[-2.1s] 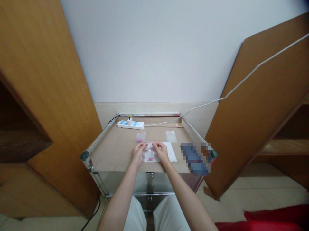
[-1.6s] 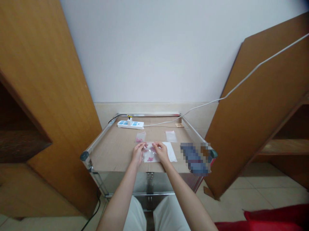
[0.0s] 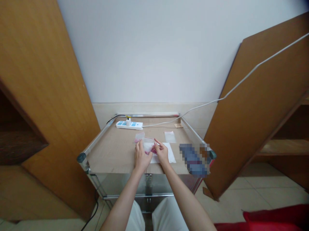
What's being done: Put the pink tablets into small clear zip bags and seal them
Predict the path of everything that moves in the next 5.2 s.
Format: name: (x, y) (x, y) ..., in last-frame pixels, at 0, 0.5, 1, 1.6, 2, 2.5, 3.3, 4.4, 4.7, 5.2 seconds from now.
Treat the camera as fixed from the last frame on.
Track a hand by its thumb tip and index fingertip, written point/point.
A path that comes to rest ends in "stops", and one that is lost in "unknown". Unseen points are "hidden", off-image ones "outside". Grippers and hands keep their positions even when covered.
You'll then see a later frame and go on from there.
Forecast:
small clear zip bag with pink tablets: (148, 146) (140, 132) (141, 134) (140, 136) stops
small clear zip bag: hidden hidden hidden hidden hidden (169, 135) (168, 132) (151, 144) stops
left hand: (149, 151)/(143, 139) (142, 130)/(135, 123) (144, 137)/(138, 134) (145, 141)/(144, 137) (144, 147)/(144, 145) (145, 148)/(145, 146) (145, 148)/(145, 146) (144, 147)/(142, 143) stops
right hand: (155, 144)/(154, 140) (156, 143)/(154, 142) (155, 143)/(153, 142) (165, 137)/(165, 138) (166, 139)/(169, 136) (168, 139)/(170, 136) (166, 133)/(165, 133) (153, 149)/(150, 145) (160, 143)/(155, 143) (157, 143)/(155, 145)

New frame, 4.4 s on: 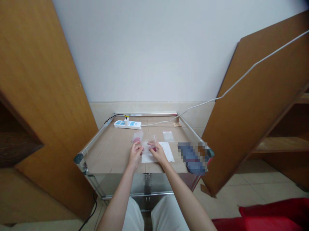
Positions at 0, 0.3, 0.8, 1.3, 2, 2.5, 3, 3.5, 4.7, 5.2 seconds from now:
left hand: (143, 146)/(140, 142) (143, 147)/(140, 143) (141, 145)/(139, 143) (148, 146)/(147, 146) (149, 144)/(149, 145) (148, 145)/(147, 146) (148, 145)/(147, 147) (147, 147)/(147, 149) (151, 146)/(151, 146) (151, 152)/(149, 140)
right hand: (151, 149)/(148, 144) (159, 142)/(154, 142) (156, 142)/(153, 144) (152, 145)/(150, 143) (151, 146)/(148, 146) (149, 148)/(148, 147) (149, 148)/(147, 148) (151, 147)/(149, 148) stops

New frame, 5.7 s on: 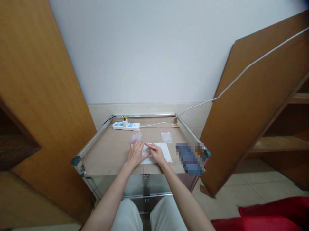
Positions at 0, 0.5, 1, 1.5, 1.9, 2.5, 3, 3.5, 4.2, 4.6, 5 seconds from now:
right hand: (150, 149)/(145, 144) (150, 150)/(146, 145) (154, 147)/(153, 147) (154, 148)/(153, 149) (154, 148)/(153, 149) (151, 147)/(150, 146) (147, 150)/(146, 151) (154, 148)/(152, 147) (154, 149)/(153, 149) (153, 148)/(153, 149) (148, 149)/(148, 148)

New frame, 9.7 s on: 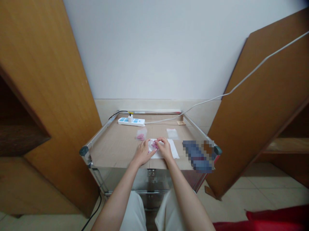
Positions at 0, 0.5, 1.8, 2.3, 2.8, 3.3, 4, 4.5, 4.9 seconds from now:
right hand: (157, 141)/(157, 142) (153, 144)/(152, 145) (159, 146)/(159, 146) (159, 146)/(161, 146) (159, 146)/(161, 147) (160, 145)/(161, 147) (152, 144)/(152, 145) (160, 144)/(160, 144) (161, 146)/(161, 147)

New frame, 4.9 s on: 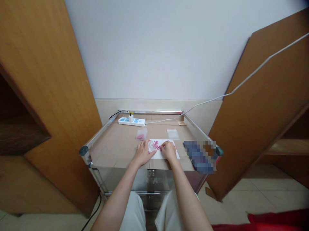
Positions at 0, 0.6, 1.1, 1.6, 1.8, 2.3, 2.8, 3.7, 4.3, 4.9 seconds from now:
right hand: (161, 146)/(162, 147) (157, 142)/(156, 143) (153, 145)/(151, 146) (161, 146)/(161, 147) (161, 147)/(161, 148) (160, 147)/(162, 148) (161, 146)/(162, 147) (154, 145)/(154, 146) (154, 144)/(152, 145) (152, 147)/(150, 143)

